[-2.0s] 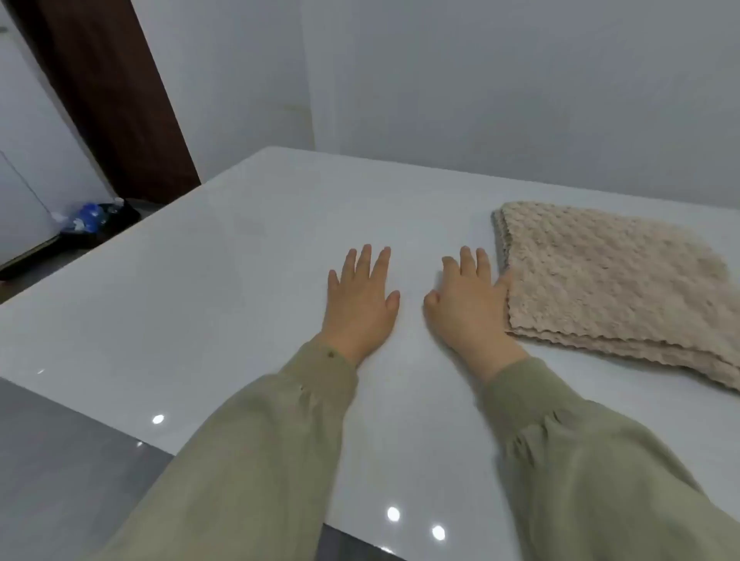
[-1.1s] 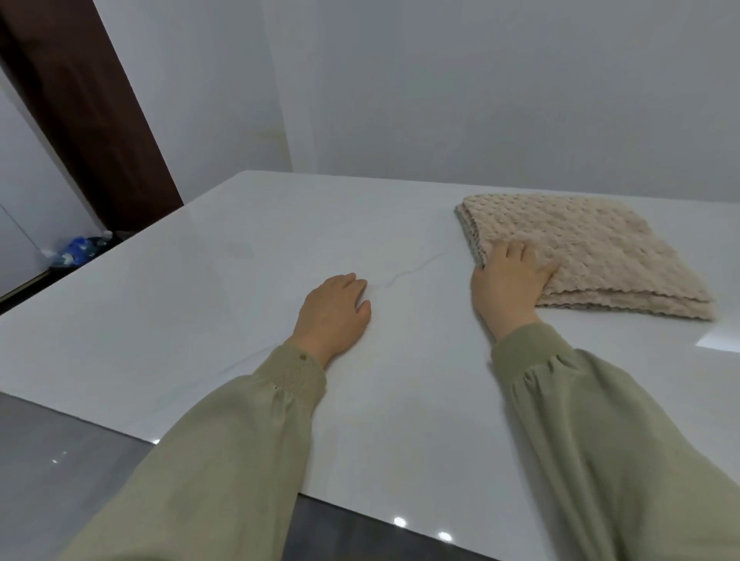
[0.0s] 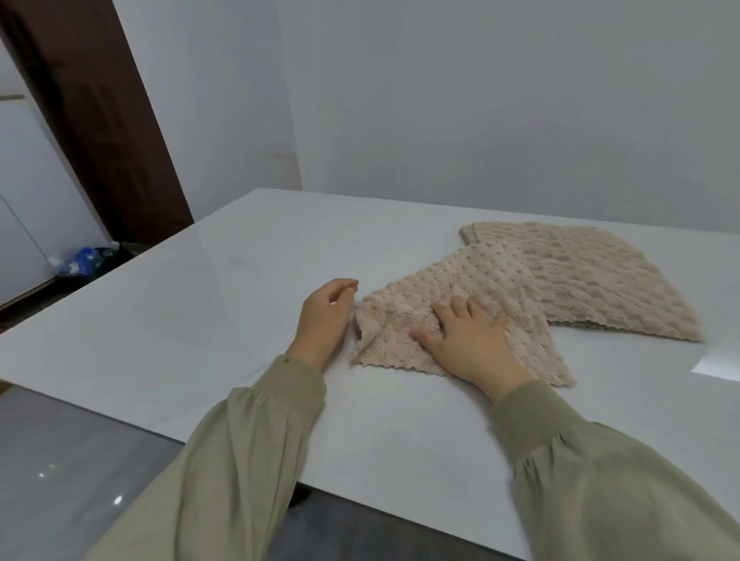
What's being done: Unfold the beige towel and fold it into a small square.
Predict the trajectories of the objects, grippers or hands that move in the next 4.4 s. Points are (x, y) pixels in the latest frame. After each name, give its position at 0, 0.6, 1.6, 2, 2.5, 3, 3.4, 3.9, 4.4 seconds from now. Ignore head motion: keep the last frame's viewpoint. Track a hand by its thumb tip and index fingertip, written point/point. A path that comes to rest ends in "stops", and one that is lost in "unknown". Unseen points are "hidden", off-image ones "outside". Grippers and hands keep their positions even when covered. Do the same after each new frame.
beige textured towel: (462, 315) (394, 306) (414, 316) (390, 317) (393, 320) (385, 317) (387, 307) (391, 321) (390, 316)
left hand: (348, 288)/(361, 281) (325, 306)/(325, 319) (366, 283)/(362, 304) (341, 282)/(353, 281) (340, 300)/(342, 302) (353, 284)/(359, 295) (363, 316)/(375, 314) (355, 282)/(348, 285) (357, 277)/(350, 257)
right hand: (414, 325)/(433, 299) (407, 319)/(422, 292) (396, 329)/(407, 285) (400, 316)/(422, 277) (403, 326)/(423, 295) (422, 296)/(432, 289) (420, 313)/(436, 317) (441, 265)/(448, 290) (428, 239)/(438, 225)

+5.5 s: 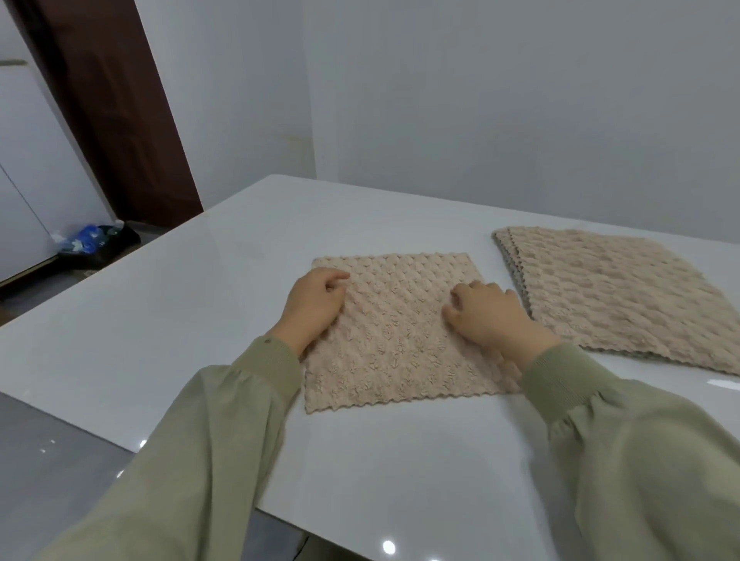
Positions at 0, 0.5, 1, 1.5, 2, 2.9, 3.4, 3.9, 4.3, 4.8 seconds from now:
beige textured towel: (402, 326) (402, 333) (407, 305) (402, 310) (408, 314) (424, 300) (427, 297) (427, 295) (435, 298) (432, 301)
beige textured towel: (619, 291) (619, 291) (619, 291) (619, 291) (619, 291) (656, 282) (655, 290) stops
stack of beige and gray towels: (619, 298) (619, 298) (619, 298) (619, 298) (619, 298) (655, 290) (651, 297) stops
left hand: (341, 283)/(352, 273) (328, 251)/(334, 233) (337, 242)/(336, 243) (307, 273)/(319, 268) (367, 334)/(353, 307) (508, 314)/(494, 284) (383, 313)/(385, 302) (384, 294)/(385, 299) (384, 296)/(386, 302) (379, 320)/(387, 321)
right hand: (447, 301)/(457, 296) (461, 258)/(457, 250) (479, 236)/(472, 242) (499, 276)/(494, 270) (481, 338)/(483, 319) (573, 295)/(571, 270) (505, 320)/(488, 297) (492, 292)/(497, 290) (505, 300)/(499, 300) (525, 318)/(512, 317)

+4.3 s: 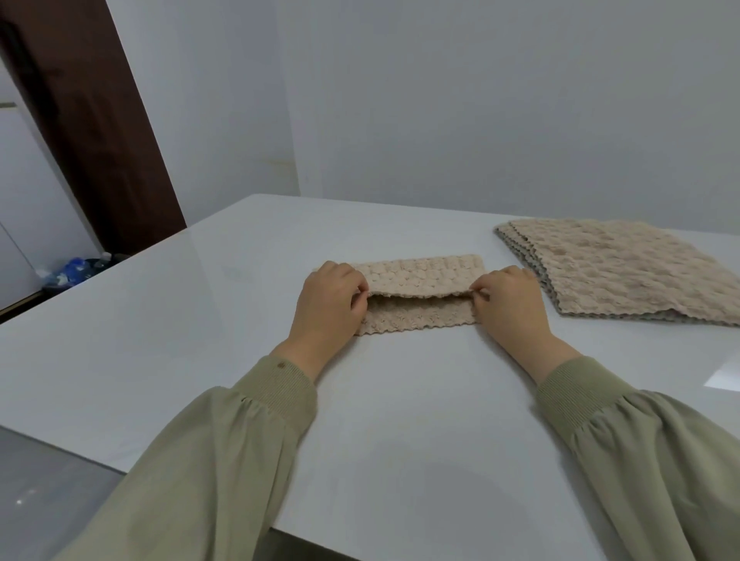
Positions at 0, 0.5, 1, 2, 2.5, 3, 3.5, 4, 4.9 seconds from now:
beige textured towel: (410, 291) (408, 294) (410, 295) (419, 322) (417, 321) (424, 322) stops
left hand: (358, 291)/(361, 297) (355, 315)/(364, 316) (330, 287)/(325, 308) (400, 319)/(391, 293) (321, 316)/(322, 313) (329, 331)/(341, 322) (346, 325)/(349, 313) (388, 297)/(392, 285) (422, 286)/(407, 264)
right hand: (482, 290)/(475, 291) (503, 307)/(489, 306) (505, 286)/(512, 287) (434, 293)/(434, 284) (533, 315)/(535, 297) (537, 312)/(529, 296) (548, 295)/(542, 280) (503, 287)/(491, 269) (489, 263)/(486, 254)

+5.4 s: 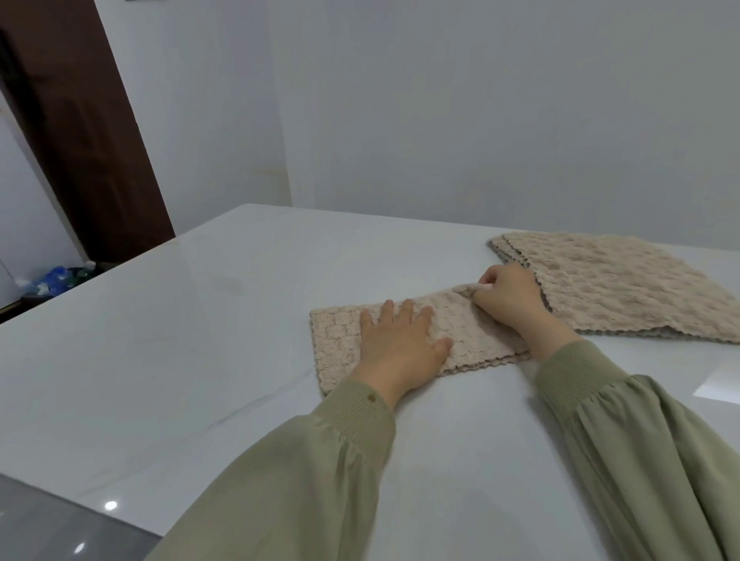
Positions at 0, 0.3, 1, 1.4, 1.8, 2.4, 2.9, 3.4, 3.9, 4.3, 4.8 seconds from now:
beige textured towel: (428, 333) (432, 329) (420, 350) (447, 386) (449, 391) (449, 390) (448, 393) (445, 387) (438, 377) (449, 381) (437, 377)
left hand: (448, 334)/(427, 299) (426, 286)/(418, 252) (409, 287)/(401, 302) (387, 293)/(368, 260) (420, 326)/(409, 299) (386, 288)/(375, 293) (392, 284)/(394, 285) (403, 271)/(398, 272) (380, 263)/(376, 280) (407, 303)/(402, 276) (409, 335)/(402, 305)
right hand: (481, 291)/(477, 290) (452, 275)/(454, 269) (460, 279)/(453, 285) (478, 293)/(487, 267) (465, 307)/(477, 323) (476, 296)/(479, 302) (453, 303)/(459, 292) (456, 286)/(455, 268) (436, 311)/(442, 298) (438, 302)/(438, 278) (439, 370)/(436, 329)

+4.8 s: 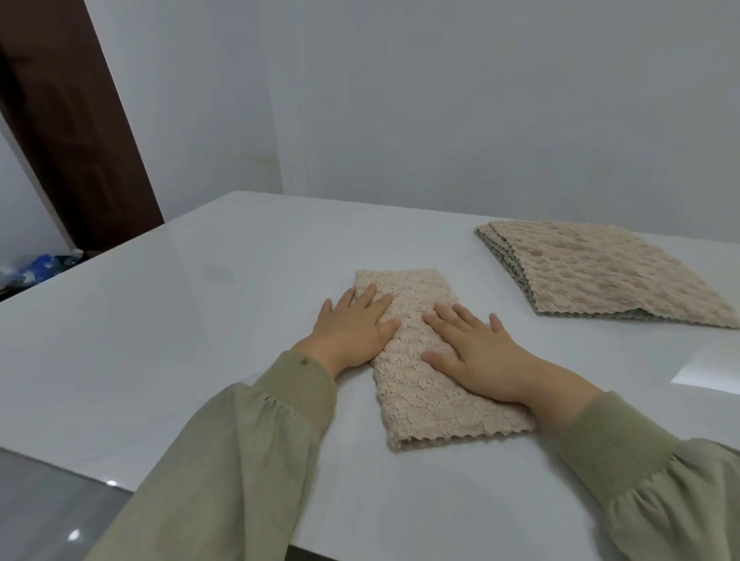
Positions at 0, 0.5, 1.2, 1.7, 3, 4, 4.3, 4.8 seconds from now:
beige textured towel: (422, 356) (433, 358) (429, 350) (408, 292) (413, 321) (404, 319) (411, 323) (420, 320)
left hand: (396, 317)/(390, 289) (366, 268)/(357, 281) (379, 273)/(376, 270) (352, 247)/(368, 236) (367, 332)/(373, 321) (371, 272)/(377, 256) (400, 319)/(392, 289) (418, 340)/(411, 316)
right hand: (424, 349)/(422, 312) (443, 274)/(443, 264) (430, 277)/(439, 278) (451, 239)/(430, 227) (464, 321)/(457, 321) (429, 283)/(426, 261) (422, 310)/(418, 285) (443, 311)/(443, 292)

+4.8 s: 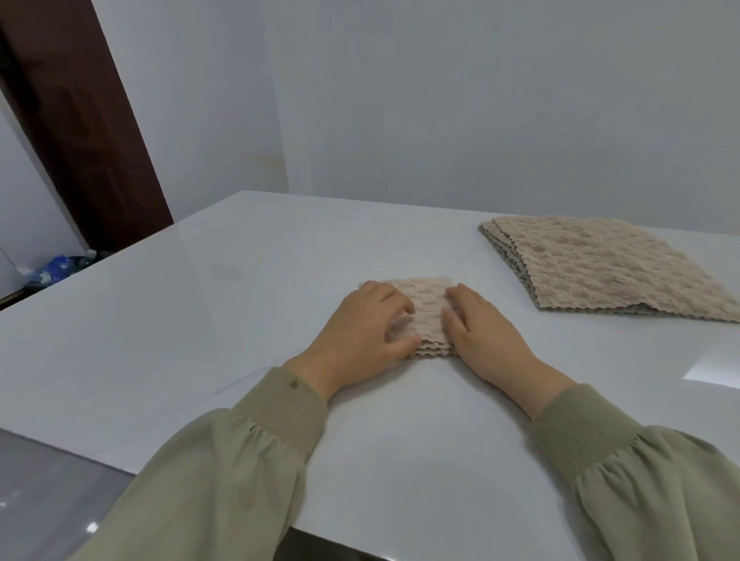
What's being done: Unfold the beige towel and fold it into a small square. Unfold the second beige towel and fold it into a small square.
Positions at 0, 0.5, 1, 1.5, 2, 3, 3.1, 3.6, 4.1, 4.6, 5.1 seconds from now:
beige textured towel: (420, 315) (401, 308) (276, 261) (202, 227) (196, 224) (201, 235) stops
beige textured towel: (601, 263) (601, 263) (601, 263) (601, 263) (601, 263) (601, 263) (601, 263) (601, 263) (604, 264) (520, 297) (442, 298)
left hand: (418, 334)/(413, 311) (371, 336)/(382, 333) (246, 289)/(263, 282) (167, 258)/(185, 247) (180, 241)/(179, 225) (321, 282)/(312, 256) (333, 294)/(325, 270) (421, 325)/(420, 296) (420, 324)/(416, 298) (358, 305)/(364, 295) (336, 276)/(347, 266)
right hand: (444, 306)/(445, 288) (422, 339)/(426, 303) (289, 290)/(300, 267) (210, 259)/(220, 242) (207, 241)/(220, 225) (356, 278)/(366, 261) (376, 289)/(385, 274) (479, 294)/(478, 274) (510, 295)/(531, 279) (425, 288)/(454, 250) (382, 307)/(383, 306)

